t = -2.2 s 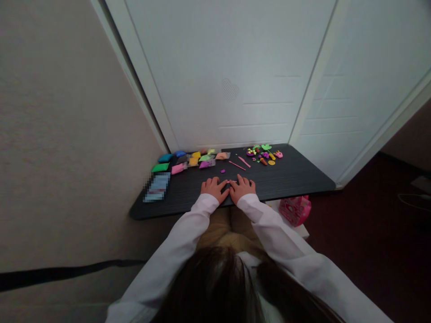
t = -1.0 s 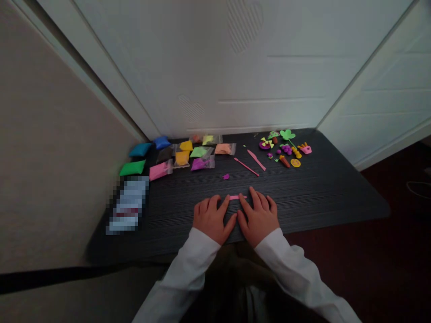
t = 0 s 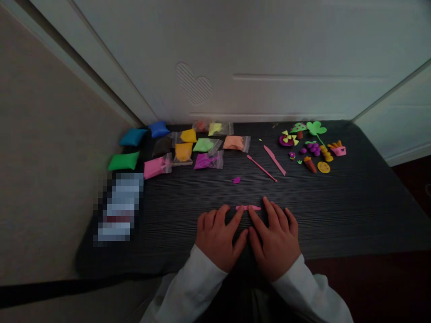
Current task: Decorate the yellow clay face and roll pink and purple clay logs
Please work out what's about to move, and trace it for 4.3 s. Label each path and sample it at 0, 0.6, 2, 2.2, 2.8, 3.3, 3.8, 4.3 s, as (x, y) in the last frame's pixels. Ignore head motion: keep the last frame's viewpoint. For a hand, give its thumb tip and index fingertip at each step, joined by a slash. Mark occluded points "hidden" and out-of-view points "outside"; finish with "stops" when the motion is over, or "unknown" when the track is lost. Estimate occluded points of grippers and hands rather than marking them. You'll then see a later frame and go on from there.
left hand: (244, 230)/(243, 208) (242, 229)/(239, 204) (242, 234)/(240, 210) (244, 233)/(241, 209) (248, 233)/(245, 209) (252, 236)/(247, 209) (255, 237)/(250, 208) (259, 238)/(253, 208)
right hand: (251, 230)/(250, 208) (252, 228)/(250, 204) (247, 231)/(247, 205) (248, 230)/(249, 204) (263, 225)/(261, 202) (272, 224)/(270, 202) stops

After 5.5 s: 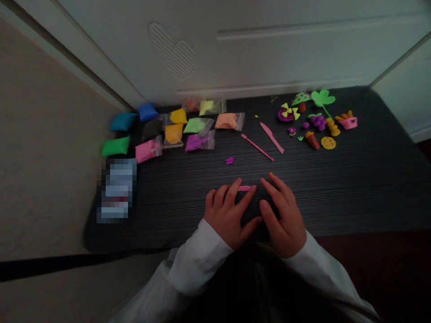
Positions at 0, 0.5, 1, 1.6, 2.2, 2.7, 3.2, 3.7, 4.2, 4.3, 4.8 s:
left hand: (257, 218)/(254, 189) (249, 215)/(241, 187) (245, 213)/(236, 187) (243, 213)/(231, 186) (239, 214)/(232, 191) (241, 214)/(234, 190) (243, 216)/(235, 189) (236, 212)/(229, 185) (229, 208)/(229, 186) (231, 209)/(232, 187) (233, 210)/(231, 188)

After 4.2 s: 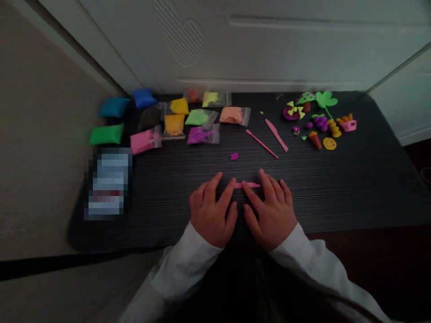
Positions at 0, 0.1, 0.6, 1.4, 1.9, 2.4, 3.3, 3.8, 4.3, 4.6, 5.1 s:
left hand: (233, 204)/(234, 181) (235, 205)/(237, 183) (237, 206)/(236, 183) (243, 211)/(244, 190) (248, 212)/(249, 189) (245, 209)/(245, 187) (247, 208)/(246, 186) (250, 208)/(249, 186) (254, 211)/(252, 187) stops
right hand: (246, 207)/(243, 185) (245, 207)/(244, 184) (247, 206)/(247, 185) (253, 205)/(253, 184) (259, 204)/(257, 182) (255, 208)/(248, 189) (257, 206)/(252, 189) (257, 205)/(253, 186) (265, 204)/(264, 186) stops

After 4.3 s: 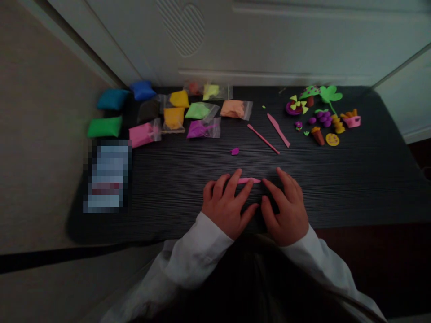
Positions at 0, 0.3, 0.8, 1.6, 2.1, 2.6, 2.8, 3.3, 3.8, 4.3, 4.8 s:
small purple clay piece: (235, 151) (235, 151) (235, 151) (235, 151) (235, 151) (235, 151) (235, 150) (236, 159) (238, 171) (242, 173) (232, 162)
left hand: (254, 206)/(253, 182) (257, 207)/(254, 181) (257, 206)/(253, 179) (257, 206)/(252, 179) (256, 205)/(246, 177) (239, 162)/(237, 150) (237, 151)/(238, 151) (237, 161)/(239, 156) (236, 170)/(242, 170) (241, 173)/(249, 177) (232, 161)/(238, 162)
right hand: (265, 200)/(264, 181) (265, 200)/(262, 182) (263, 199)/(261, 182) (261, 199)/(259, 181) (261, 199)/(259, 180) (263, 199)/(261, 180) (265, 198)/(263, 180) (267, 192)/(263, 175) (245, 176)/(238, 166) (247, 180)/(242, 170) (242, 178)/(231, 157)

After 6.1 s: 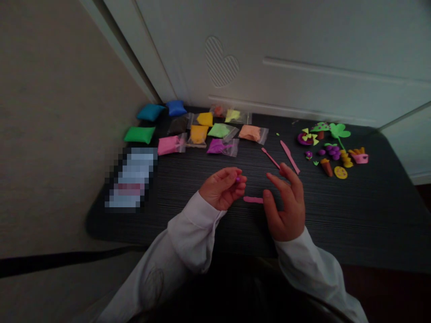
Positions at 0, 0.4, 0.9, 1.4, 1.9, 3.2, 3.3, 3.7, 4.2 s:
small purple clay piece: (238, 179) (241, 177) (234, 173) (236, 175) (236, 180) (254, 189) (256, 190) (256, 194) (242, 184)
left hand: (240, 175)/(240, 173) (240, 180)/(242, 164) (234, 178)/(240, 164) (237, 176)/(240, 164) (236, 174)/(237, 163) (258, 192)/(255, 182) (258, 191)/(254, 183) (258, 193)/(252, 187) (244, 179)/(243, 173)
right hand: (268, 195)/(269, 175) (269, 194)/(269, 176) (269, 195)/(267, 178) (268, 195)/(266, 179) (267, 195)/(266, 179) (261, 198)/(257, 190) (262, 197)/(259, 190) (258, 198)/(256, 190) (279, 194)/(273, 188)

